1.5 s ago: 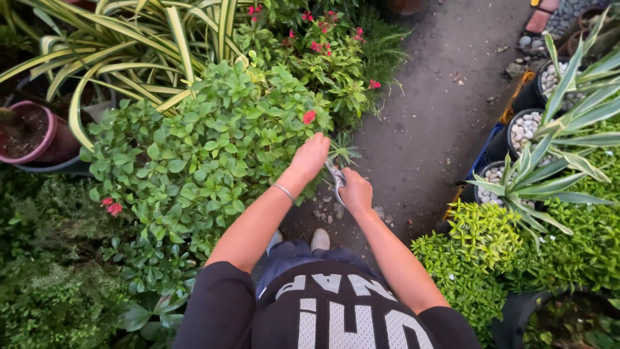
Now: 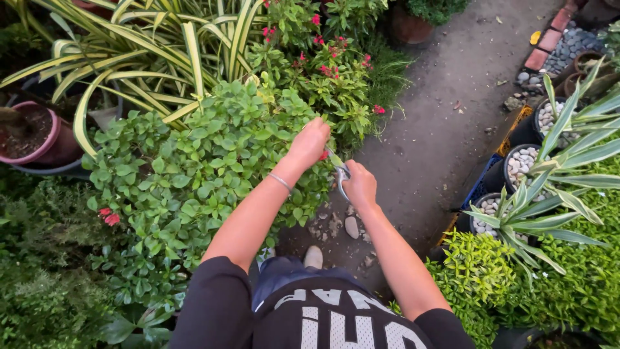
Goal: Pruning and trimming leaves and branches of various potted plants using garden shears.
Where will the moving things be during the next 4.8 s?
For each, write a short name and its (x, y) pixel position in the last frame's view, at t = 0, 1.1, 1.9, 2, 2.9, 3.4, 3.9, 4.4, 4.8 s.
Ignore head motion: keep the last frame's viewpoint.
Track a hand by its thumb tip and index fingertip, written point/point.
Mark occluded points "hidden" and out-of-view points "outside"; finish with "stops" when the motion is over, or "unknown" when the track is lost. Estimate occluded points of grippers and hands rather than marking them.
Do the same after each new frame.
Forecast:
silver garden shears: (341, 173) (308, 145) (316, 174) (309, 181) (245, 293) (198, 294) (208, 272) (188, 278) (186, 274)
left hand: (326, 138)/(325, 135) (272, 133)/(268, 132) (150, 195)/(148, 196) (154, 208)/(150, 209) (170, 288)/(175, 287) (146, 274)/(150, 275) (160, 260)/(161, 262) (143, 273)/(140, 266) (151, 264)/(146, 265)
right hand: (334, 177)/(346, 168) (318, 153)/(316, 141) (309, 185)/(318, 174) (302, 194)/(311, 183) (238, 309)/(244, 301) (191, 306)/(197, 306) (202, 274)/(204, 280) (176, 287)/(191, 289) (175, 286)/(190, 285)

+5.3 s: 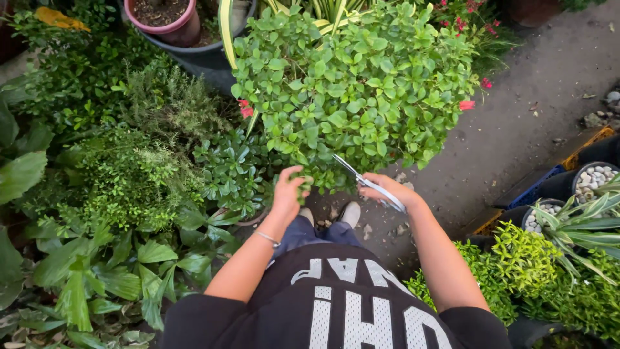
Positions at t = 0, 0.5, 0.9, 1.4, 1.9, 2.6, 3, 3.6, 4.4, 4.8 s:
silver garden shears: (366, 182) (346, 171) (345, 175) (351, 187) (347, 186) (349, 188) (352, 196) (349, 179) (356, 178) (427, 152)
left hand: (301, 178)/(300, 168) (311, 160)/(310, 161) (311, 161)/(311, 165) (312, 163)/(313, 161) (315, 168)/(317, 166) (329, 153)/(324, 152) (324, 159)/(322, 163) (336, 141)/(331, 135) (313, 124)/(311, 123) (319, 106)/(321, 101)
right hand: (360, 195)/(360, 191) (337, 183)/(348, 179) (338, 190)/(347, 184) (343, 199)/(348, 195) (340, 201)/(348, 193) (342, 185)/(342, 195) (346, 200)/(346, 205) (339, 175)/(340, 186) (345, 188)/(349, 191) (411, 155)/(413, 161)

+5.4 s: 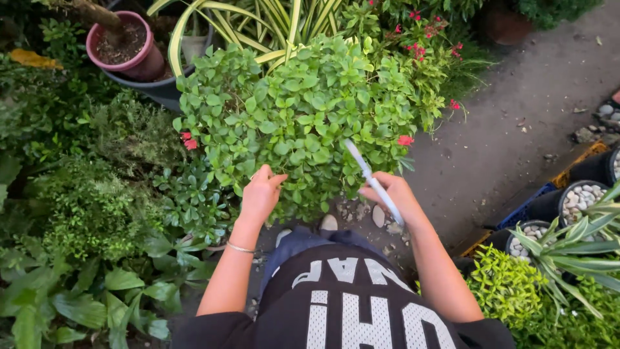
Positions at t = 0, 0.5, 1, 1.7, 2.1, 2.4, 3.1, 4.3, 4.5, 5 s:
silver garden shears: (372, 180) (344, 178) (326, 209) (350, 193) (353, 198) (342, 191) (328, 179) (345, 196) (345, 178) (362, 160)
left hand: (277, 187)/(285, 177) (279, 178)/(276, 170) (304, 164)/(311, 156) (306, 170)/(304, 160) (307, 139)/(307, 137) (301, 131)/(297, 125) (297, 124)/(294, 119) (307, 196)/(316, 189) (305, 197)/(313, 190) (306, 149)/(317, 133)
right hand: (363, 188)/(367, 189) (333, 188)/(343, 181) (313, 213)/(324, 208) (334, 203)/(344, 203) (342, 205)/(349, 207) (332, 200)/(343, 196) (325, 187)/(337, 180) (339, 197)/(344, 195) (336, 175)/(344, 172) (350, 164)/(357, 168)

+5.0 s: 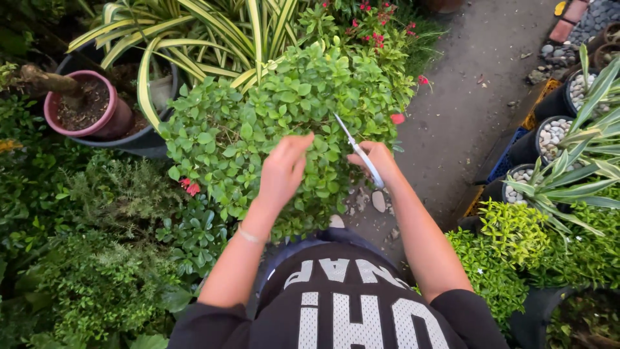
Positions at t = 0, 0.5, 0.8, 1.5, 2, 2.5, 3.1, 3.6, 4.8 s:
silver garden shears: (358, 150) (355, 153) (352, 164) (351, 175) (366, 137) (357, 131) (361, 139) (372, 161) (362, 134)
left hand: (307, 156)/(314, 138) (285, 180)/(299, 173) (287, 179)/(305, 167) (300, 116)/(293, 110) (310, 122)/(305, 115) (308, 121)/(304, 115) (308, 119)/(304, 111) (300, 114)/(305, 104) (315, 124)/(310, 120)
right hand: (348, 158)/(356, 159) (343, 162)/(351, 164) (341, 169)/(347, 170) (347, 189)/(354, 180) (353, 155)/(369, 143) (349, 150)/(359, 129) (355, 159)/(363, 140) (360, 177)/(371, 172) (356, 155)/(370, 133)

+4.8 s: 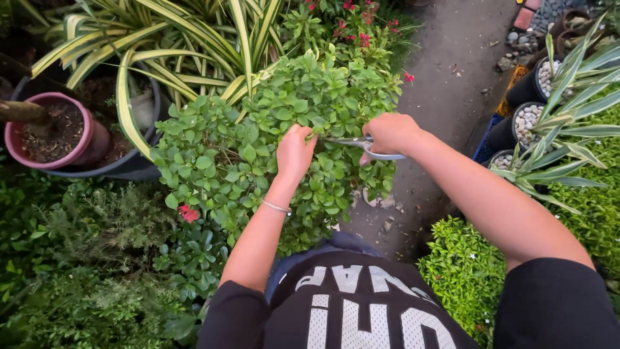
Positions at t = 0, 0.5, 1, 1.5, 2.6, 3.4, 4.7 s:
silver garden shears: (365, 144) (362, 142) (381, 149) (356, 161) (390, 124) stops
left hand: (316, 137)/(310, 132) (317, 138)/(312, 134) (285, 114)/(299, 107) (271, 108)/(280, 122) (340, 90)/(333, 90) (343, 89)/(347, 87) (345, 86)/(345, 86)
right hand: (362, 167)/(373, 142) (364, 162)/(371, 138) (377, 172)/(388, 154) (354, 177)/(364, 160) (385, 121)/(377, 134) (379, 108)/(369, 133) (381, 102)/(373, 131)

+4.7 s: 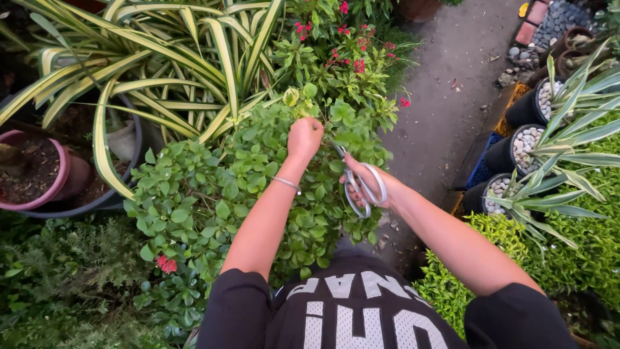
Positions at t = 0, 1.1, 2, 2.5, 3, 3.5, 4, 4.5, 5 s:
silver garden shears: (356, 174) (374, 160) (391, 145) (365, 140) (361, 152) (408, 114) (381, 123) (367, 132) (362, 132)
left hand: (319, 128)/(319, 128) (318, 126)/(317, 125) (320, 160)/(326, 152) (326, 150)/(327, 145) (318, 136)/(313, 137) (209, 105)/(219, 110) (300, 93)/(296, 92) (309, 111)/(311, 111) (321, 113)/(318, 115)
right hand: (351, 154)/(344, 182) (374, 135)/(363, 161) (384, 157)/(394, 141) (368, 153)/(372, 140) (372, 158)/(369, 148) (397, 125)/(409, 116) (386, 140)/(393, 120) (377, 133)/(375, 128) (372, 130)/(372, 127)

